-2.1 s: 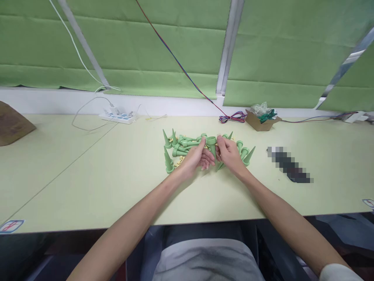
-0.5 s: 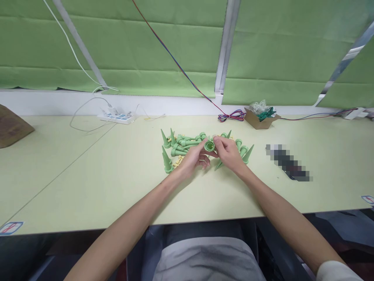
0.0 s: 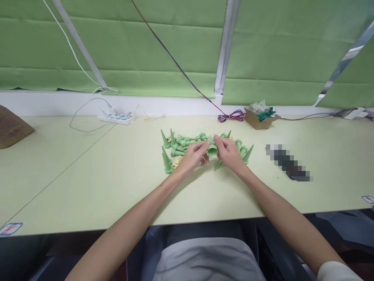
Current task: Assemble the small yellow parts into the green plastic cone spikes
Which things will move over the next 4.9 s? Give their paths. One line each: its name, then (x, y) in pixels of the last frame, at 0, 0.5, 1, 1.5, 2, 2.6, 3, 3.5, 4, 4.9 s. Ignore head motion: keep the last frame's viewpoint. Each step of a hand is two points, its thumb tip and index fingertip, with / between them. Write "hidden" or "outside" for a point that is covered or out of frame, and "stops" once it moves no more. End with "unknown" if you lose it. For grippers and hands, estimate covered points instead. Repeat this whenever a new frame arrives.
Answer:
left hand: (212, 142)/(214, 150) (216, 145)/(215, 145) (215, 147)/(213, 144) (212, 145)/(212, 140) (208, 138)/(207, 152) (208, 137)/(213, 155) (209, 138)/(210, 151) stops

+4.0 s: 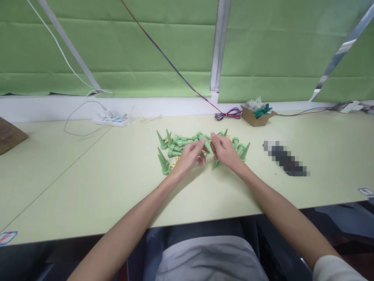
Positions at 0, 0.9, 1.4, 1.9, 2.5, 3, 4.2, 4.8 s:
left hand: (207, 139)/(208, 152) (213, 146)/(207, 152) (212, 150)/(208, 147) (210, 150)/(209, 147) (214, 146)/(209, 143) (206, 137)/(206, 147) (207, 141)/(209, 150) (208, 141)/(210, 151)
right hand: (211, 134)/(215, 149) (212, 131)/(219, 149) (210, 133)/(219, 151) (209, 134)/(215, 151) (212, 132)/(215, 150) (208, 136)/(212, 151) (206, 139)/(211, 152) (206, 139)/(211, 151)

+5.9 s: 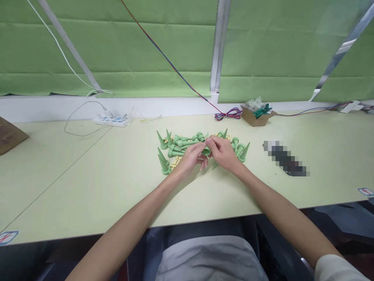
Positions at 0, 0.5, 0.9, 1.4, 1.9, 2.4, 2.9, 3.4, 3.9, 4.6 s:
green plastic cone spike: (206, 149) (206, 141) stops
left hand: (208, 143)/(209, 151) (212, 145)/(208, 152) (214, 147)/(207, 154) (215, 147)/(207, 155) (216, 148)/(208, 155) (216, 148)/(209, 156) (214, 149)/(210, 157) (212, 145)/(210, 148) (206, 141)/(204, 151) (207, 141)/(206, 150)
right hand: (206, 139)/(213, 151) (208, 137)/(217, 150) (209, 136)/(218, 150) (209, 136)/(220, 150) (209, 136)/(220, 150) (209, 136)/(219, 151) (208, 137)/(217, 152) (207, 137)/(215, 151) (198, 149)/(214, 155) (200, 148)/(209, 158)

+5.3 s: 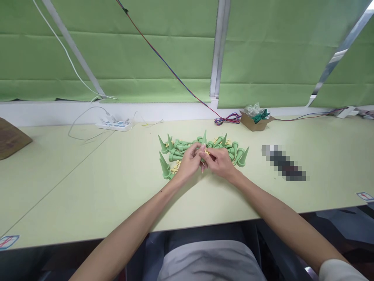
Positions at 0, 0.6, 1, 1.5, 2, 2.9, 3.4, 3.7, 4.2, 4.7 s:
left hand: (207, 146)/(206, 153) (201, 143)/(203, 149) (201, 141)/(202, 150) (201, 142)/(199, 150) (205, 159)/(201, 165) (202, 160)/(202, 164) (204, 159)/(203, 162) (204, 159)/(204, 162) (203, 158)/(204, 161) (204, 160)/(203, 165)
right hand: (201, 153)/(209, 164) (197, 157)/(212, 165) (201, 151)/(210, 161) (206, 144)/(214, 156) (208, 144)/(216, 154) (206, 148)/(213, 157) (213, 150)/(214, 156) (213, 154)/(212, 155) stops

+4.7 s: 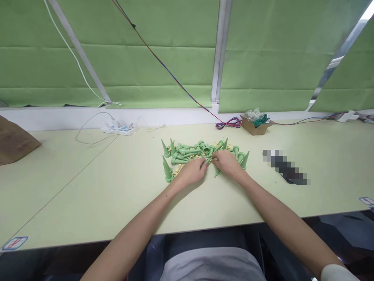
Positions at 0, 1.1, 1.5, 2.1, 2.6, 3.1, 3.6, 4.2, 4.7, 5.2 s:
green plastic cone spike: hidden (201, 162) (200, 163) (202, 160) (206, 159) (199, 161) (200, 172) stops
small yellow plastic part: hidden (205, 160) (203, 159) (204, 161) (204, 165) (204, 168) stops
left hand: (206, 163)/(205, 168) (206, 149)/(208, 157) (209, 153)/(209, 157) (207, 149)/(210, 158) (209, 160)/(203, 167) (202, 160)/(198, 165) (201, 156)/(200, 162) (203, 151)/(202, 159) stops
right hand: (215, 160)/(212, 160) (212, 154)/(211, 155) (209, 153)/(210, 157) (208, 154)/(211, 158) (215, 153)/(213, 154) (212, 154)/(211, 156) (210, 154)/(209, 155) (208, 151)/(207, 156) stops

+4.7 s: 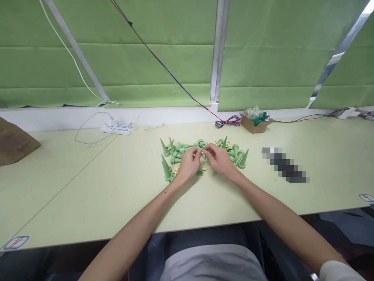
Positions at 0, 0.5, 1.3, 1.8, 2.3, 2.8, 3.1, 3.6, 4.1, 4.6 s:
green plastic cone spike: (199, 171) (199, 171) (202, 164) (202, 165) (197, 156) (191, 146) (190, 146) (189, 146) (190, 145) (192, 146)
small yellow plastic part: (203, 169) (203, 169) (205, 169) (206, 169) (204, 154) stops
left hand: (202, 149)/(203, 156) (202, 149)/(203, 156) (208, 164)/(201, 165) (207, 167)/(207, 169) (203, 157)/(205, 162) (198, 151)/(200, 154) (198, 151)/(200, 154) (197, 150)/(199, 154) (198, 150)/(199, 154) (200, 151)/(202, 156)

